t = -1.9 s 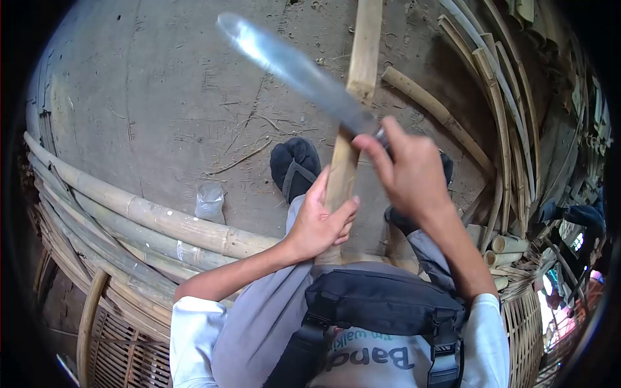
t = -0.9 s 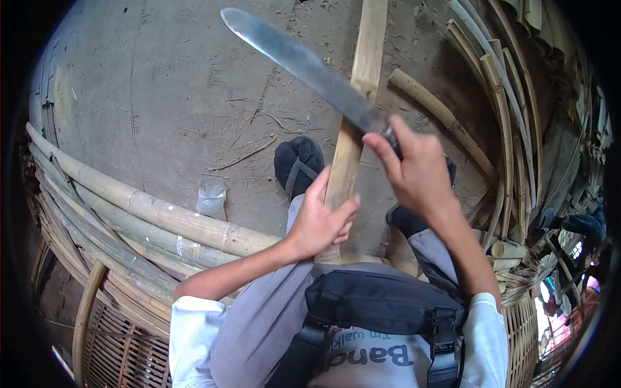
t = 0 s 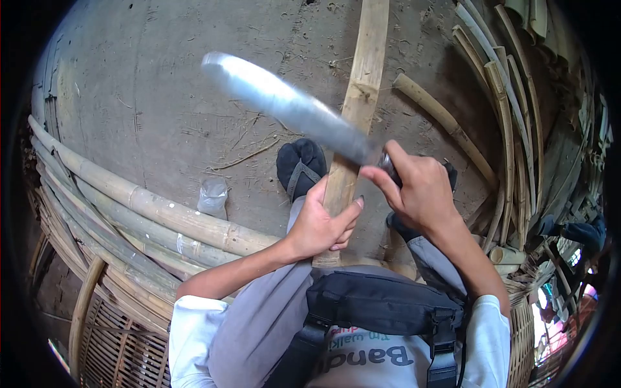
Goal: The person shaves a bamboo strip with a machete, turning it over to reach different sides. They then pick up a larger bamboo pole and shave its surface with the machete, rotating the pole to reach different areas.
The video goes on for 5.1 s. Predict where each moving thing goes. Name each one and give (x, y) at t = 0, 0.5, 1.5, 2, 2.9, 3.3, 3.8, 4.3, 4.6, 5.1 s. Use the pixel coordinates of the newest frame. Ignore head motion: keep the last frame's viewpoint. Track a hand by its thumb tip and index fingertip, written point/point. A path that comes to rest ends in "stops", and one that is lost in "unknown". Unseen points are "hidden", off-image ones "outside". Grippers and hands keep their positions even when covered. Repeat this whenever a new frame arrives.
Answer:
steel machete: (312, 118) (318, 141) (354, 82) (407, 58) (210, 110) (220, 120) (235, 123) (236, 133) (237, 141) (236, 149)
long split bamboo strip: (367, 70) (353, 71) (377, 72) (337, 43) (251, 91) (257, 92) (275, 106) (285, 108) (283, 114) (286, 119)
left hand: (363, 204)/(360, 179) (347, 212)/(338, 203) (363, 195)/(353, 183) (322, 169)/(312, 145) (228, 213)/(226, 182) (228, 221)/(232, 187) (253, 242)/(258, 213) (263, 248)/(270, 220) (261, 247)/(269, 223) (264, 246)/(270, 218)
right hand: (362, 171)/(395, 165) (380, 173)/(409, 152) (363, 149)/(373, 154) (421, 131)/(418, 148) (235, 86)/(272, 76) (250, 103)/(288, 94) (274, 122)/(312, 123) (273, 139)/(314, 132) (276, 139)/(314, 141) (277, 153)/(317, 150)

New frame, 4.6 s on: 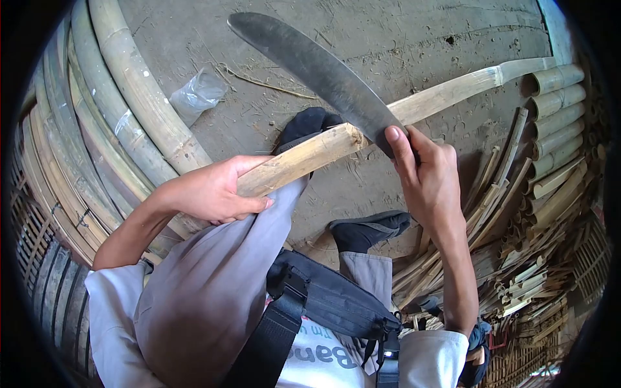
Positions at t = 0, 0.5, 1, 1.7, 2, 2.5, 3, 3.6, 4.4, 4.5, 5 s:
steel machete: (335, 83) (328, 90) (325, 89) (337, 99) (331, 112) (333, 96) (323, 104) (326, 93) (333, 94) (357, 82) (341, 93)
left hand: (275, 206)/(287, 181) (277, 206)/(290, 176) (280, 206)/(291, 183) (284, 197)/(293, 173) (282, 195)/(295, 166) (284, 193)/(298, 163) (284, 193)/(296, 165) (286, 194)/(299, 170) (281, 193)/(293, 173) stops
right hand: (390, 129)/(399, 152) (382, 140)/(395, 160) (388, 139)/(405, 160) (385, 133)/(409, 146) (382, 141)/(401, 151) (377, 136)/(400, 148) (365, 143)/(388, 156) (368, 140)/(382, 154) (362, 142)/(370, 155) (379, 133)/(381, 155) (365, 146)/(373, 162)

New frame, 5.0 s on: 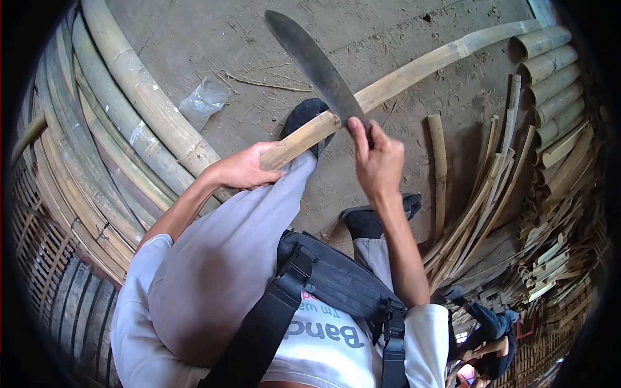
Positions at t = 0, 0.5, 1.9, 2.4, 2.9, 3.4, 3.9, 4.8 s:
steel machete: (325, 78) (333, 84) (310, 97) (335, 86) (300, 96) (278, 117) (314, 85) (347, 80)
long split bamboo strip: (378, 93) (378, 93) (377, 92) (385, 83) (388, 87) (396, 83) (396, 87) (410, 83)
left hand: (287, 176)/(295, 154) (288, 177)/(294, 160) (287, 174)/(296, 150) (283, 180)/(279, 168) (276, 192)/(270, 182) (285, 189)/(286, 165) (287, 189)/(289, 164) (264, 180)/(265, 188)
right hand: (354, 121)/(366, 138) (354, 131)/(359, 144) (354, 120)/(385, 128) (322, 169)/(330, 167) (332, 175)/(362, 176) (317, 187)/(350, 187) (321, 177)/(344, 174) (359, 177)/(383, 182)

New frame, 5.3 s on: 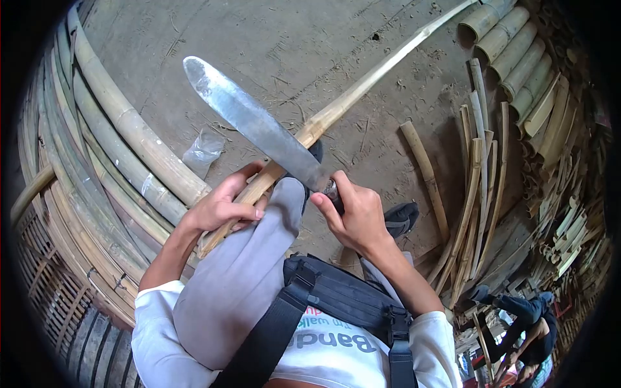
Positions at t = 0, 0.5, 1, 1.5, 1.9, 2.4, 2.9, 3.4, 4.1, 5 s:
steel machete: (267, 134) (257, 144) (262, 140) (284, 126) (280, 132) (289, 109) (260, 135) (374, 148) (324, 84) (340, 64)
long split bamboo strip: (347, 99) (348, 93) (347, 91) (348, 91) (349, 91) (350, 86) (347, 91) (335, 90) (335, 83) (336, 81)
left hand: (260, 218)/(269, 194) (280, 200)/(272, 206) (274, 196)/(276, 200) (272, 209)/(269, 202) (278, 209)/(272, 202) (276, 206)/(272, 198) (276, 212)/(271, 202) (269, 210)/(265, 199) (264, 217)/(261, 201) (265, 220)/(261, 205)
right hand: (311, 197)/(333, 186) (309, 197)/(338, 185) (304, 197)/(338, 191) (327, 179)/(357, 175) (320, 195)/(354, 192) (323, 179)/(354, 180) (306, 191)/(337, 185) (361, 189)/(367, 193) (341, 168)/(358, 156) (335, 155)/(351, 148)

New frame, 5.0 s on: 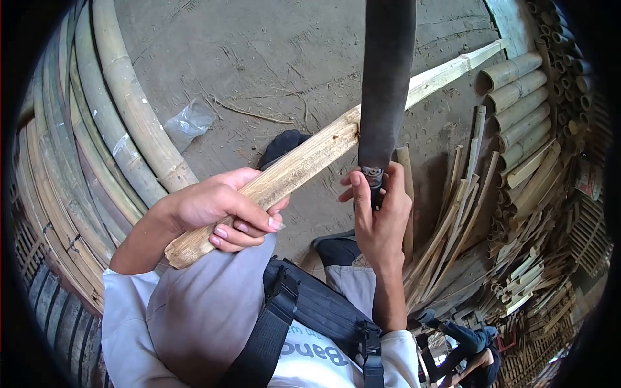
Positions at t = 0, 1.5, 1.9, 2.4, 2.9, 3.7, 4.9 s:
steel machete: (384, 82) (402, 90) (403, 89) (322, 109) (294, 150) (267, 172) (213, 215)
long split bamboo strip: (388, 104) (391, 101) (390, 102) (387, 98) (381, 96) (384, 104) (373, 141)
left hand: (272, 231)/(267, 212) (274, 226)/(271, 213) (271, 229)/(270, 214) (273, 184)/(283, 194) (265, 217)/(272, 199) (275, 223)/(271, 206) (171, 212)/(253, 201)
right hand: (351, 174)/(366, 169) (335, 189)/(349, 185) (340, 184)/(355, 181) (363, 194)/(373, 184) (315, 226)/(336, 212) (309, 234)/(345, 220) (269, 292)/(295, 264)

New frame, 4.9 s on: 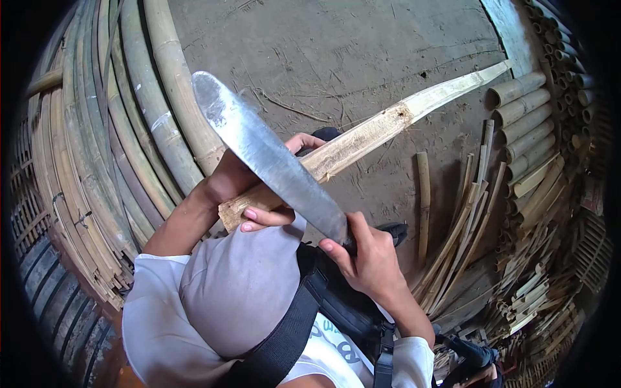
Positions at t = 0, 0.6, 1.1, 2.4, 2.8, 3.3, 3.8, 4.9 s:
steel machete: (277, 169) (306, 158) (338, 136) (396, 122) (401, 113) (395, 117) (395, 151) (434, 105)
long split bamboo strip: (419, 104) (425, 104) (428, 104) (424, 74) (412, 71) (446, 92) (457, 104) (456, 89)
left hand: (265, 137)/(325, 150) (270, 169)/(331, 177) (266, 177)/(316, 161) (296, 148)/(309, 133) (323, 143)/(319, 134) (376, 156)/(372, 156) (379, 171)/(375, 167) (388, 110)/(392, 113)
right hand: (319, 243)/(343, 220) (338, 223)/(372, 215) (364, 206)/(391, 206) (388, 160)/(396, 158) (409, 151)/(412, 155) (412, 159)/(421, 161) (408, 185)/(415, 188) (437, 154)/(444, 167)

